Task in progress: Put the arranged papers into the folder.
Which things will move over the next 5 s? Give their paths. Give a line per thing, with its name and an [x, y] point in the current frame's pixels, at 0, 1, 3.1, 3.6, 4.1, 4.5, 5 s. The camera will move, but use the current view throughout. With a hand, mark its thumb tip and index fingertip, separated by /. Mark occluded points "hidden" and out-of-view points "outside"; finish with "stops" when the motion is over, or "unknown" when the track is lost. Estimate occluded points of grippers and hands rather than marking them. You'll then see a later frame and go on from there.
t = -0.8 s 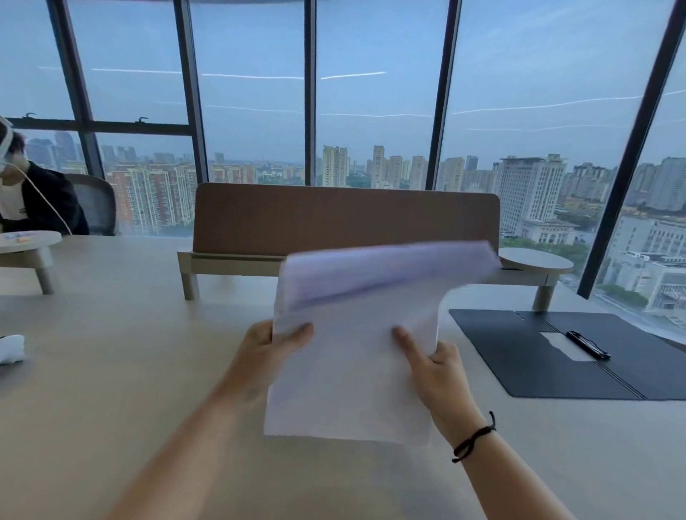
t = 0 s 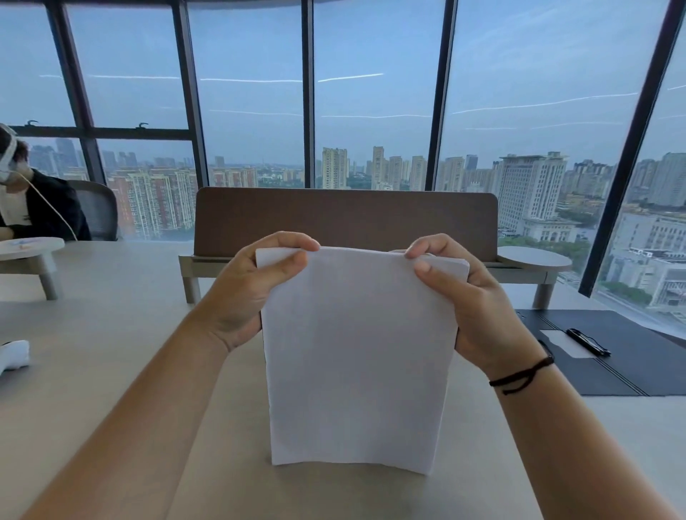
stack of white papers: [359, 357] [353, 335] [448, 353] [350, 376] [352, 369] [358, 370] [403, 382]
black clip folder: [590, 352] [590, 352] hidden [278, 420] [296, 421] stops
left hand: [308, 255]/[323, 249] [315, 315]/[324, 310] unknown
right hand: [407, 266]/[413, 256] [395, 331]/[384, 339] [485, 381]/[475, 402] [390, 395]/[383, 413] [392, 389]/[384, 401] [397, 361]/[387, 371] [439, 373]/[432, 388]

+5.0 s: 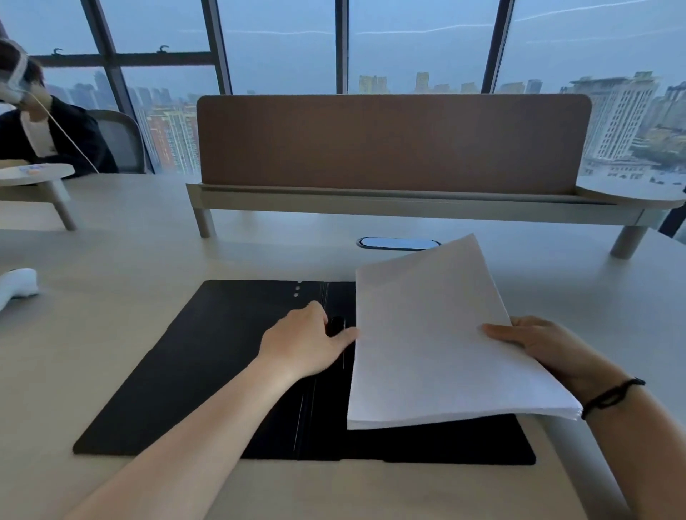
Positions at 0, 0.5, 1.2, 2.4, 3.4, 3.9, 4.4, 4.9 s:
stack of white papers: [437, 339] [419, 338] [404, 353] [396, 359] [396, 359] hidden hidden hidden
black clip folder: [316, 375] [316, 375] [316, 375] [316, 375] [283, 376] [392, 375] [400, 373] [523, 339]
left hand: [356, 328]/[323, 328] [329, 322]/[315, 336] [331, 326]/[312, 334] [337, 323]/[322, 349] [134, 301]/[122, 278] [459, 453]/[435, 384] [379, 426]/[364, 361] [489, 356]/[485, 337]
right hand: [485, 331]/[474, 347] [468, 332]/[452, 344] [453, 334]/[442, 346] [456, 353]/[485, 349] [387, 463]/[428, 397] [407, 464]/[416, 384] [547, 442]/[519, 414] [501, 362]/[502, 351]

